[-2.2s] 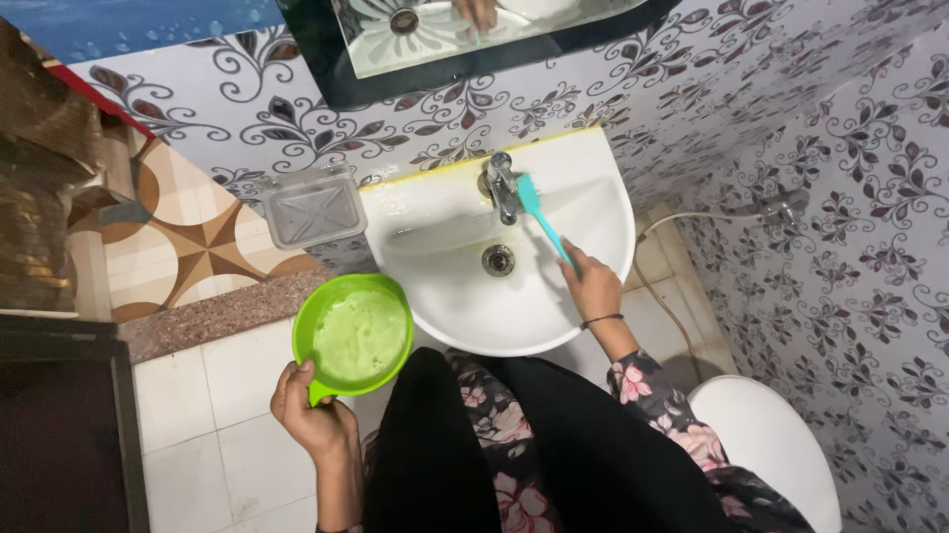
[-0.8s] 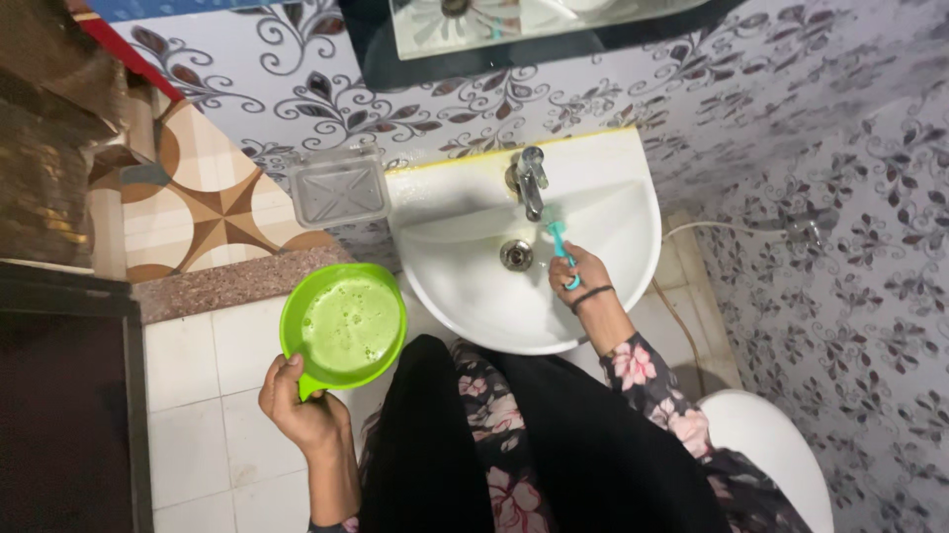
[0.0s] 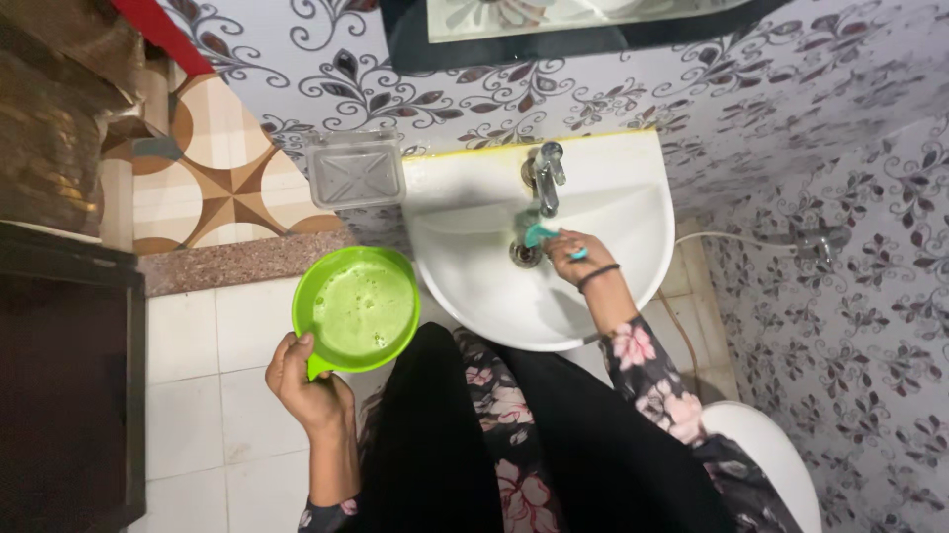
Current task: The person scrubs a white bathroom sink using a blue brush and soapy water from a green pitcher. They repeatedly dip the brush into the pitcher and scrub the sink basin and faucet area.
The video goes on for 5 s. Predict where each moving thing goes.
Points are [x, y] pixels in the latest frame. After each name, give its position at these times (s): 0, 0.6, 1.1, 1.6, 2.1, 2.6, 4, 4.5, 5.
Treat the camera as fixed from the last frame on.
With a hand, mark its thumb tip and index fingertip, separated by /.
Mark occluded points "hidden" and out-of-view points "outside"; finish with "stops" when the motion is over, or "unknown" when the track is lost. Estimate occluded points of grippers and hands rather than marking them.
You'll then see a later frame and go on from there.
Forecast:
green plastic pitcher: [356, 308] [349, 314] [351, 314] [368, 320] [378, 318] [380, 325] [411, 313] [456, 300] [433, 294]
turquoise scrub brush: [550, 238] [519, 242] [571, 260] [518, 267] [565, 267] [582, 265] [664, 245] [483, 291] [595, 289]
left hand: [306, 340]/[306, 365] [298, 348]/[300, 377] [298, 345]/[300, 367] [316, 346]/[317, 366] [322, 345]/[321, 371] [327, 350]/[324, 378] [361, 333]/[355, 355] [405, 307]/[403, 327] [385, 306]/[383, 328]
right hand: [575, 224]/[579, 232] [533, 229]/[527, 236] [569, 269]/[568, 255] [533, 292]/[529, 271] [565, 291]/[559, 269] [584, 294]/[573, 276] [700, 268]/[671, 252] [559, 304]/[504, 280] [661, 313]/[624, 281]

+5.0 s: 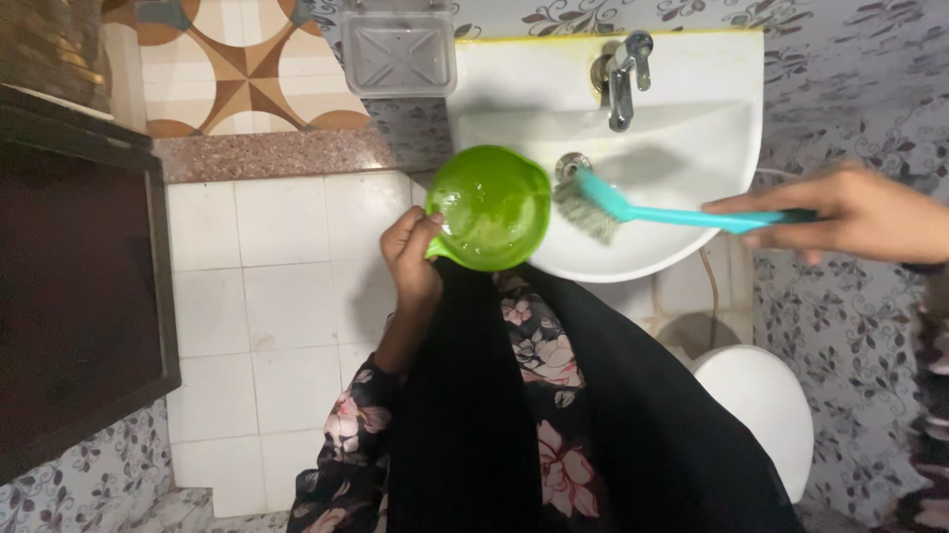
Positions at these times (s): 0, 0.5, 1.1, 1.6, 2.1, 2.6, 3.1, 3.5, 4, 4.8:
green plastic pitcher: [488, 209] [450, 212] [438, 220] [425, 224] [418, 230] [422, 230] [421, 234] [415, 235] [403, 241] [406, 240]
turquoise scrub brush: [675, 218] [563, 223] [585, 248] [645, 203] [681, 194] [748, 160] [703, 233] [711, 211] [579, 242] [591, 193]
left hand: [433, 218]/[430, 242] [397, 233]/[390, 263] [383, 242]/[379, 274] [373, 248]/[370, 281] [366, 253]/[365, 284] [369, 256]/[368, 287] [367, 259]/[368, 291] [360, 265]/[362, 295] [352, 269]/[349, 302] [356, 274]/[354, 304]
right hand: [755, 252]/[713, 211] [614, 235]/[588, 220] [632, 264]/[620, 246] [658, 226]/[658, 216] [672, 224]/[675, 210] [767, 190]/[761, 183] [746, 232]/[736, 219] [721, 236]/[714, 226] [629, 264]/[617, 245] [605, 221]/[598, 204]

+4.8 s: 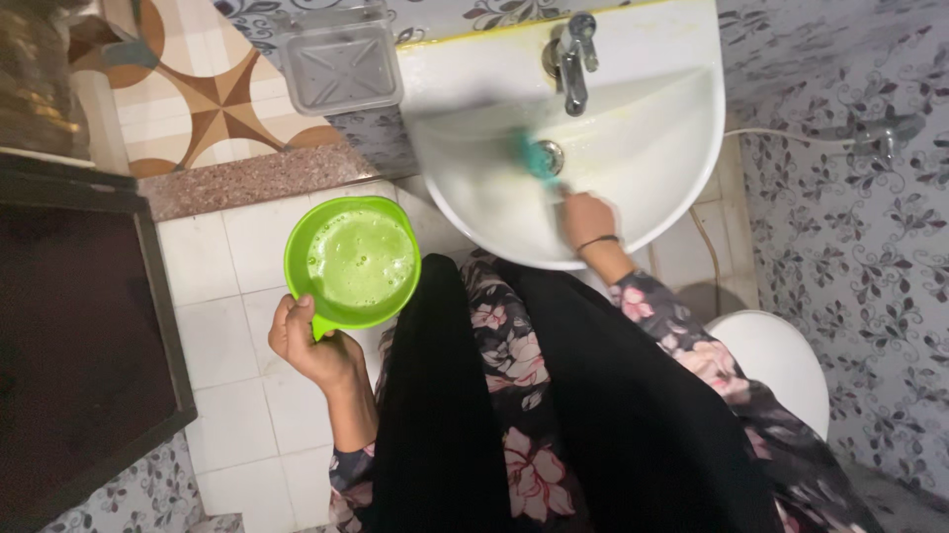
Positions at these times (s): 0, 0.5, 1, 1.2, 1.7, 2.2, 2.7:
turquoise scrub brush: [553, 181] [692, 135] [584, 177] [512, 218] [500, 191] [558, 235] [633, 243]
right hand: [570, 207]/[562, 190] [707, 161]/[706, 156] [589, 199]/[582, 184] [547, 235]/[529, 219] [532, 205]/[520, 191] [596, 248]/[578, 231] [682, 258]/[665, 241]

